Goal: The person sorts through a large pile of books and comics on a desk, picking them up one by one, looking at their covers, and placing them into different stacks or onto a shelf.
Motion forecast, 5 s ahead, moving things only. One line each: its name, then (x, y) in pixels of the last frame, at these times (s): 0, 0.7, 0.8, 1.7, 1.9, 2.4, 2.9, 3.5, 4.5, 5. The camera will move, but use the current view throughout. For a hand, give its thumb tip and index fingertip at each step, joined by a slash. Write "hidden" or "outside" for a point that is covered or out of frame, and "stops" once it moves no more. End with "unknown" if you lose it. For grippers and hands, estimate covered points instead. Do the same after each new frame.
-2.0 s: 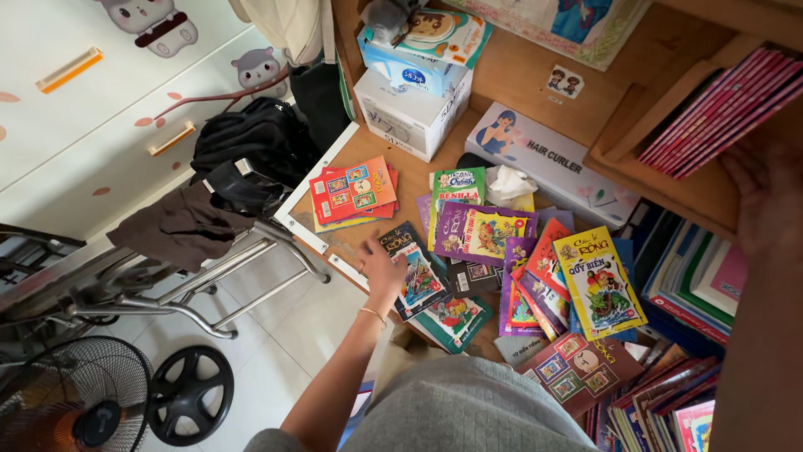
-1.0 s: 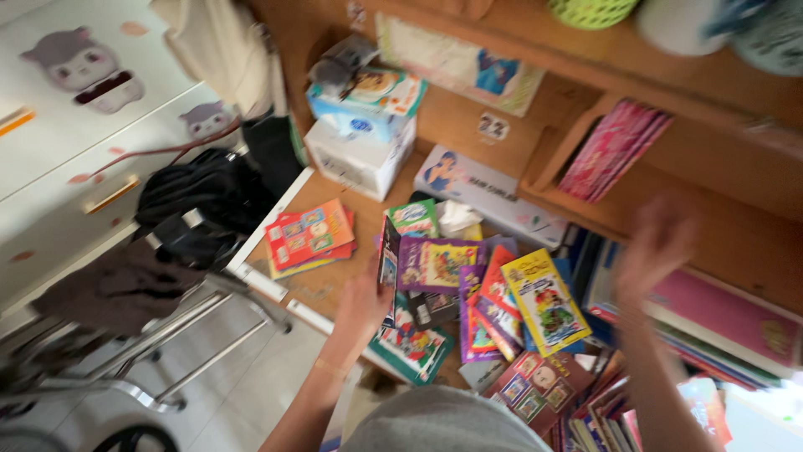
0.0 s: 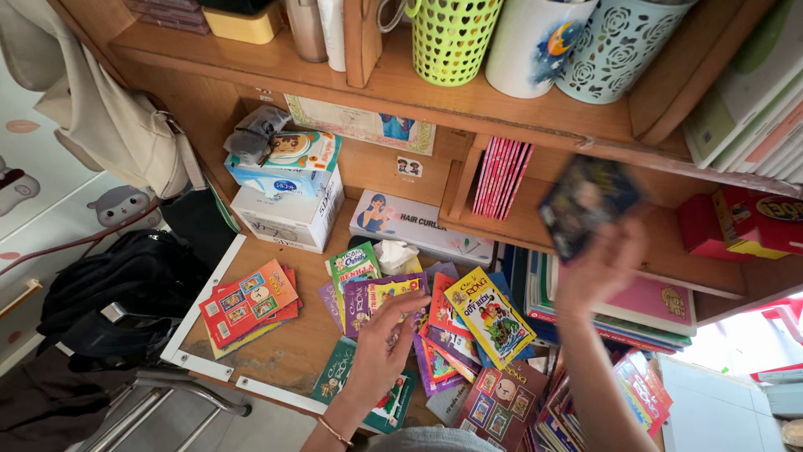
dark navy comic book: (590, 206) (520, 184) (521, 183) hidden hidden hidden hidden hidden hidden hidden
purple comic with yellow cover panel: (384, 299) (384, 299) (384, 299) (384, 299) (384, 299) (390, 284) (327, 272) (288, 283) stops
green and yellow comic book: (355, 265) (355, 265) (355, 265) (355, 265) (355, 265) (355, 265) (360, 271) (366, 277) (427, 291) (427, 291)
purple comic with white cover panel: (330, 299) (330, 299) (330, 299) (330, 299) (330, 299) (330, 299) (335, 304) (341, 309) (384, 291) (475, 290)
left hand: (411, 321)/(425, 299) (386, 314)/(403, 302) (386, 314)/(402, 300) (362, 319)/(368, 303) (346, 333)/(346, 319) (366, 310)/(370, 305) (298, 291)/(305, 289) (351, 319)/(354, 319) (354, 281)/(345, 290) (454, 321)/(439, 283)
right hand: (611, 228)/(622, 217) (509, 204)/(528, 162) (509, 204)/(528, 162) (530, 195)/(542, 172) (548, 191)/(548, 177) (544, 194)/(545, 190) (546, 196)/(545, 193) (543, 195)/(540, 190) (554, 200)/(550, 194) (495, 315)/(493, 287)

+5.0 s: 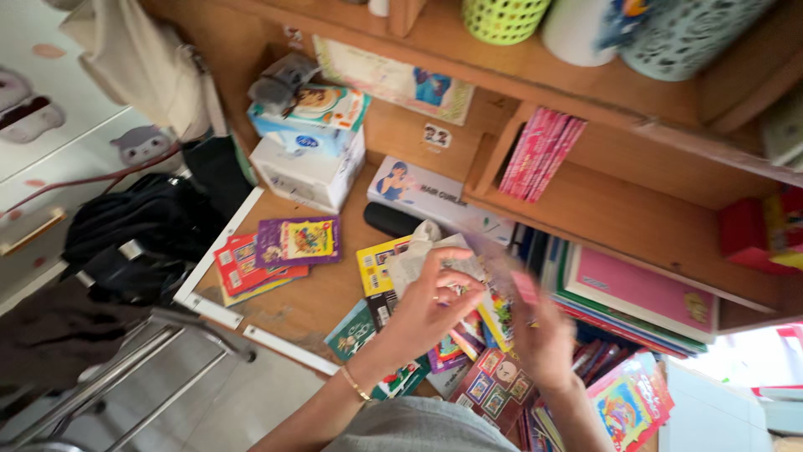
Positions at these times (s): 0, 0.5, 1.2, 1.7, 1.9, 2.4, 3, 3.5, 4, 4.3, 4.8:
green and yellow comic book: (420, 264) (420, 264) (420, 264) (420, 264) (420, 264) (420, 264) (420, 264) (469, 254) (382, 245) (316, 249) (301, 233)
purple comic with white cover panel: (499, 270) (599, 170) (565, 163) hidden hidden hidden hidden hidden hidden hidden hidden
crumpled white tissue: (427, 234) (427, 234) (427, 234) (427, 234) (427, 234) (435, 235) (383, 205) (372, 224) stops
yellow comic with small cover pictures: (380, 265) (380, 265) (380, 265) (380, 265) (380, 265) (380, 265) (380, 265) (380, 265) (380, 265) (380, 265) (402, 265)
black comic book: (383, 306) (383, 306) (383, 306) (383, 306) (383, 306) (383, 306) (383, 306) (383, 306) (383, 306) (383, 306) (413, 305)
left hand: (473, 299)/(463, 259) (442, 281)/(450, 262) (412, 285)/(419, 277) (385, 291)/(378, 275) (427, 267)/(421, 247) (417, 227)/(417, 213) (379, 210)/(375, 197) (445, 303)/(436, 265) (354, 261)/(361, 256) (313, 264)/(316, 259) (386, 269)/(390, 270)
right hand: (515, 298)/(517, 269) (591, 186)/(606, 172) (539, 203)/(568, 161) (630, 175)/(622, 173) (611, 176)/(602, 174) (594, 179)/(586, 177) (592, 181)/(583, 182) (590, 184)/(582, 184) stops

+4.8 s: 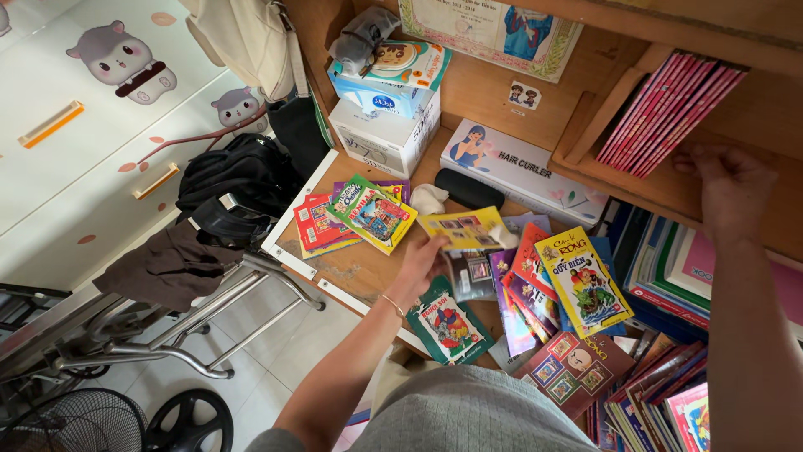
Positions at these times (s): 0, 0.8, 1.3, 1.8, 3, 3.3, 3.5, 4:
yellow comic with small cover pictures: (463, 230) (376, 186) (401, 210) stops
black comic book: (472, 272) (393, 222) (435, 257) (734, 215) (713, 126) (719, 122) hidden hidden
left hand: (444, 236)/(448, 237) (349, 207)/(358, 206) (401, 266)/(410, 267) (534, 264)/(556, 258) (481, 255)/(493, 248) (486, 259)/(496, 250) (478, 253)/(487, 243) (487, 284)/(476, 276)
right hand: (699, 153)/(687, 157) (698, 151)/(687, 155) (716, 159)/(719, 160) (719, 284)/(730, 237) (656, 174)/(692, 122) (657, 171)/(690, 122) (705, 143)/(723, 120) (760, 141)/(730, 136)

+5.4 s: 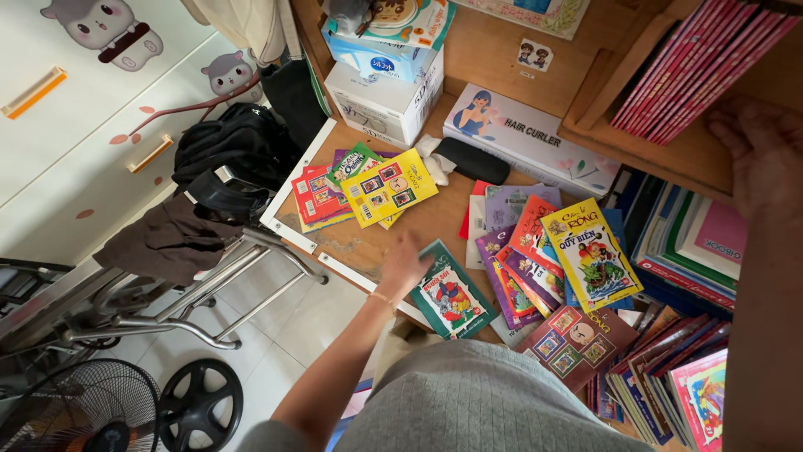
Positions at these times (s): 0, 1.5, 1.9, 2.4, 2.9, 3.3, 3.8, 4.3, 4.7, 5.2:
dark green comic book: (449, 295) (373, 191) (410, 198) stops
light blue comic book: hidden (371, 218) (366, 212) (372, 212) (370, 181) (557, 181) (662, 318) (573, 303) (702, 292) (778, 136)
left hand: (429, 256)/(416, 241) (350, 165)/(336, 148) (353, 187)/(337, 176) (372, 203)/(340, 190) (364, 180)/(349, 180) (555, 219)/(547, 193) (584, 302)/(639, 251) (508, 303)/(580, 245) (503, 219)/(542, 182) (532, 202)/(550, 177)
right hand: (747, 112)/(736, 110) (736, 114)/(728, 114) (732, 114)/(720, 110) (728, 114)/(718, 112) (740, 115)/(734, 105) (542, 288)/(578, 234) (612, 334)/(638, 327) (513, 314)/(543, 303) (628, 316)/(667, 307) (741, 166)/(798, 138)

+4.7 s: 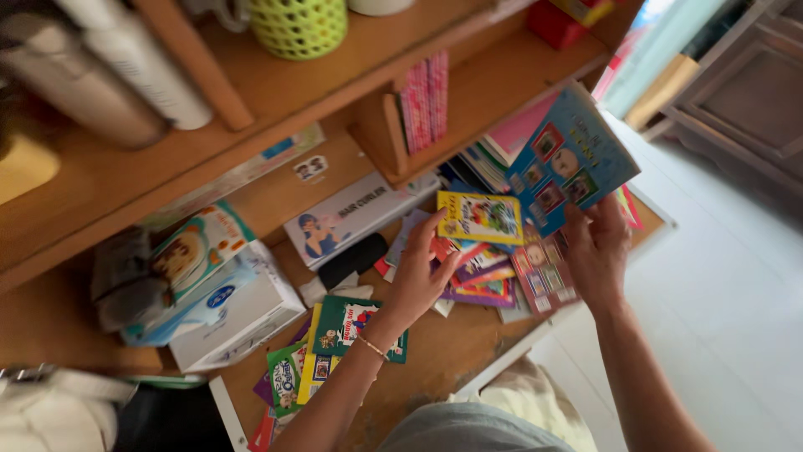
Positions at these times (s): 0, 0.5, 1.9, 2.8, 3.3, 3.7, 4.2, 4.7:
light blue comic book: (568, 159) (485, 71) (422, 85) hidden hidden hidden hidden hidden
stack of comic books: (624, 211) (624, 211) (624, 211) (543, 226) (496, 237) (491, 234) (506, 217) (505, 222)
left hand: (460, 253)/(444, 210) (453, 225)/(440, 202) (508, 257)/(502, 249) (506, 236)/(483, 232) (486, 266)/(452, 265) (506, 245)/(444, 252) (510, 252)/(448, 242) (491, 252)/(457, 257)
right hand: (573, 209)/(576, 183) (501, 98)/(503, 66) (620, 164)/(612, 182) (540, 238)/(536, 198) (507, 241)/(491, 185) (493, 212)/(483, 231) (498, 233)/(479, 211) (506, 251)/(484, 221)

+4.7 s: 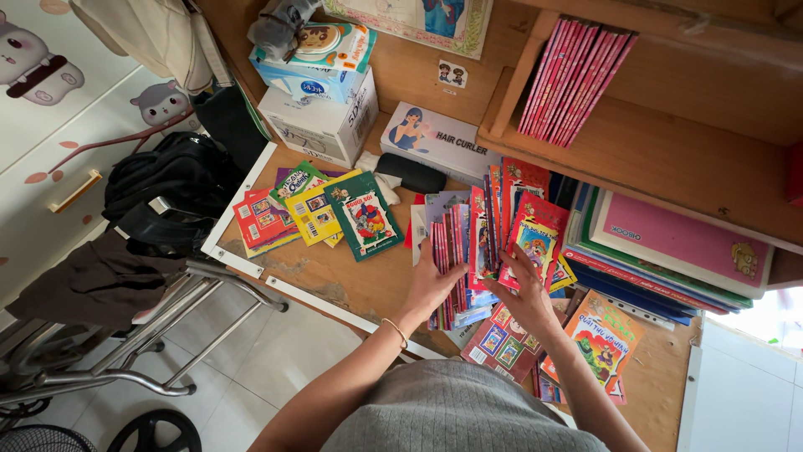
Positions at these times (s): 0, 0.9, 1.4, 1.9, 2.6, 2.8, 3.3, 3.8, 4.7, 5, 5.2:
stack of comic books: (496, 249) (485, 243) (476, 241) (493, 232) stops
dark blue illustrated comic book: hidden (531, 203) (527, 195) (520, 227) (645, 111) (601, 107) (599, 95) (597, 95) (601, 85) (596, 83) (586, 91)
left hand: (469, 264)/(447, 241) (444, 239)/(448, 231) (438, 255)/(438, 244) (427, 257)/(430, 249) (435, 256)/(437, 248) (435, 258)/(437, 249) (438, 257)/(443, 249) (436, 258)/(442, 250) (441, 263)/(443, 253) (440, 265)/(442, 254) (446, 263)/(450, 251)
right hand: (487, 286)/(504, 252) (513, 274)/(530, 245) (505, 218)/(532, 194) (542, 258)/(540, 238) (626, 142)/(637, 128) (575, 155)/(609, 99) (573, 142)/(610, 84) (567, 147)/(604, 86) (521, 128)/(585, 82) (517, 125)/(606, 67) (512, 135)/(595, 74)

